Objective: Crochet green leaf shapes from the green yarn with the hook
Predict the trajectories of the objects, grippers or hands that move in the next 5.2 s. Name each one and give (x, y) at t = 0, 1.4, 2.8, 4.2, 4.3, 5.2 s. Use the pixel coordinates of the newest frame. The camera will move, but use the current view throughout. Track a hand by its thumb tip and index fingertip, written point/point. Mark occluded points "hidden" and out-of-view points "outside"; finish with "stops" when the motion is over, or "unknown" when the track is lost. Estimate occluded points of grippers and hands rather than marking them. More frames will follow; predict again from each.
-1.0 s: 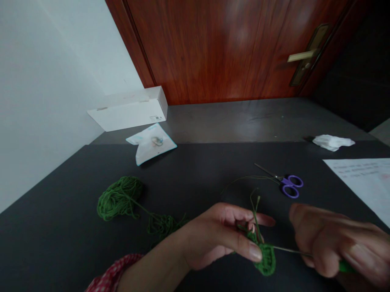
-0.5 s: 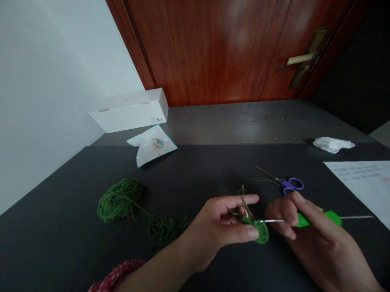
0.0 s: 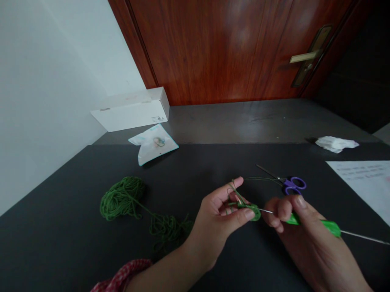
green-handled crochet hook: (302, 221) (289, 244) (302, 216) hidden hidden (306, 217)
green crochet leaf in progress: (252, 213) (260, 228) (256, 219) (263, 240) (264, 242) (255, 216)
left hand: (261, 212)/(244, 179) (270, 233)/(260, 193) (262, 217)/(253, 186) (272, 240)/(266, 197) (274, 245)/(270, 203) (261, 212)/(249, 183)
right hand: (294, 196)/(283, 220) outside/(278, 263) (293, 193)/(289, 218) unknown

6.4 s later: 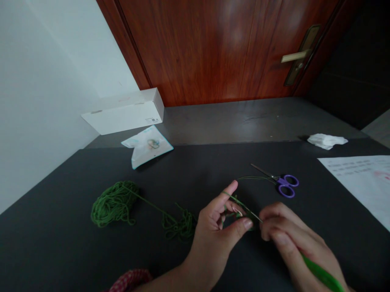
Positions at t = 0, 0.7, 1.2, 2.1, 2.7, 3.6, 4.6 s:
green-handled crochet hook: (310, 265) (320, 259) (293, 213) (311, 217) (345, 248) (343, 256) (321, 283)
green crochet leaf in progress: (250, 222) (257, 233) (263, 237) (263, 238) (258, 231) (254, 225) (250, 219)
left hand: (254, 219)/(236, 182) (260, 229)/(243, 188) (270, 242)/(246, 192) (271, 246)/(248, 195) (262, 234)/(242, 192) (260, 228)/(245, 198) (255, 222)/(245, 205)
right hand: (270, 232)/(264, 246) (292, 234)/(274, 250) (277, 189)/(288, 224) (293, 190)/(303, 235) (311, 218)/(301, 256) (309, 225)/(297, 257) (287, 250)/(277, 264)

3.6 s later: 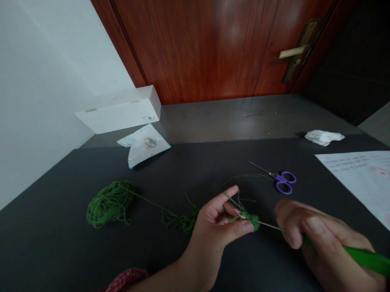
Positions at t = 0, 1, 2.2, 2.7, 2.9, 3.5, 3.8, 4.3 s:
green-handled crochet hook: (344, 251) (322, 280) (279, 242) (338, 234) (297, 208) (305, 221) (318, 223) (365, 244)
green crochet leaf in progress: (253, 222) (249, 216) (257, 223) (266, 241) (262, 230) (250, 206) (262, 197) (276, 196)
loose tangle of green yarn: (180, 221) (179, 219) (181, 218) (183, 218) (182, 218) (177, 220) (184, 218) (194, 216)
left hand: (259, 225)/(244, 195) (254, 219)/(244, 202) (262, 228)/(246, 187) (272, 247)/(263, 201) (267, 234)/(256, 192) (250, 203)/(235, 175) (260, 196)/(236, 167) (279, 198)/(244, 160)
right hand: (309, 221)/(297, 253) (288, 247)/(277, 261) (295, 281)/(276, 264) (320, 209)/(314, 251) (282, 188)/(288, 219) (301, 201)/(285, 220) (324, 205)/(304, 220) (345, 222)/(310, 226)

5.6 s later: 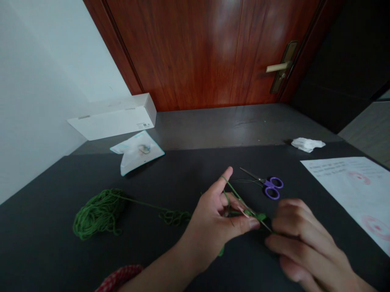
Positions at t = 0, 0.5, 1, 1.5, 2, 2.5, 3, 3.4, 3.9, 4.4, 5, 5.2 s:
green-handled crochet hook: (269, 230) (310, 266) (275, 243) (325, 263) (334, 265) (300, 220) (289, 213) (313, 242) (274, 245) (283, 231) (295, 214) (294, 216)
green crochet leaf in progress: (257, 218) (253, 215) (254, 226) (258, 248) (261, 272) (257, 245) (250, 218) (251, 216) (251, 239) (255, 266) (253, 224) (249, 214)
loose tangle of green yarn: (177, 217) (177, 216) (170, 216) (169, 215) (163, 218) (165, 217) (169, 218) (173, 218) (166, 217) (164, 218) (168, 218) (172, 217)
left hand: (266, 228)/(229, 170) (257, 216)/(221, 169) (263, 233)/(237, 175) (265, 258)/(251, 190) outside/(270, 221) (260, 248)/(258, 199) (256, 220)/(239, 178) (255, 217)/(233, 172) (256, 245)/(253, 195) (253, 274)/(270, 222) (258, 227)/(251, 189) (257, 213)/(238, 178)
right hand: (286, 269)/(267, 253) (273, 234)/(263, 244) outside/(268, 267) (286, 276)/(272, 249) (329, 243)/(314, 276) (288, 202)/(287, 233) (282, 190)/(274, 212) (292, 219)/(273, 236) (287, 289)/(265, 266) unknown

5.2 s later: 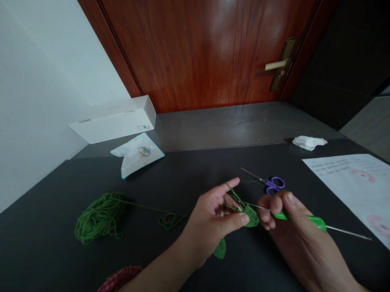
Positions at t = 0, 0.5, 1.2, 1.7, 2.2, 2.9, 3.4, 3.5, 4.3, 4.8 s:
green-handled crochet hook: (296, 218) (317, 235) (327, 284) (286, 215) (293, 211) (317, 214) (342, 231) (345, 236) (346, 243) (287, 211)
green crochet leaf in progress: (250, 217) (255, 219) (268, 239) (259, 225) (266, 235) (269, 239) (266, 233) (266, 232) (264, 229) (261, 223)
loose tangle of green yarn: (172, 221) (173, 225) (238, 260) (235, 253) (234, 261) (236, 263) (237, 258) (237, 257) (238, 251) (235, 254)
left hand: (258, 216)/(238, 179) (258, 220)/(237, 180) (272, 244)/(255, 193) (258, 228)/(246, 188) (270, 238)/(248, 194) (280, 248)/(250, 193) (273, 238)/(245, 189) (271, 236)/(245, 190) (270, 232)/(247, 190) (267, 232)/(243, 190)
right hand: (288, 197)/(276, 216) (304, 212)/(284, 229) (295, 267)/(275, 263) (281, 192)/(280, 217) (280, 186)/(292, 220) (293, 186)/(307, 227) (313, 201)/(313, 242) (318, 206)/(315, 247) (317, 208)/(310, 247) (282, 187)/(279, 214)

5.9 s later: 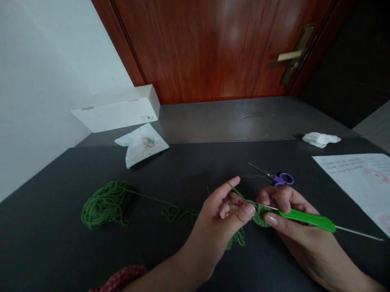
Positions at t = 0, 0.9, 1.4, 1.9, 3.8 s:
green-handled crochet hook: (305, 217) (300, 213) (299, 212) (300, 212) (331, 194)
green crochet leaf in progress: (261, 216) (263, 221) (264, 221) (264, 220) (299, 199)
left hand: (256, 206)/(240, 180) (267, 221)/(244, 181) (263, 221)/(251, 187) (263, 220)/(250, 187) unknown
right hand: (269, 216)/(287, 217) (270, 215)/(284, 213) (270, 215)/(282, 210) (270, 215)/(282, 210) (311, 195)/(318, 188)

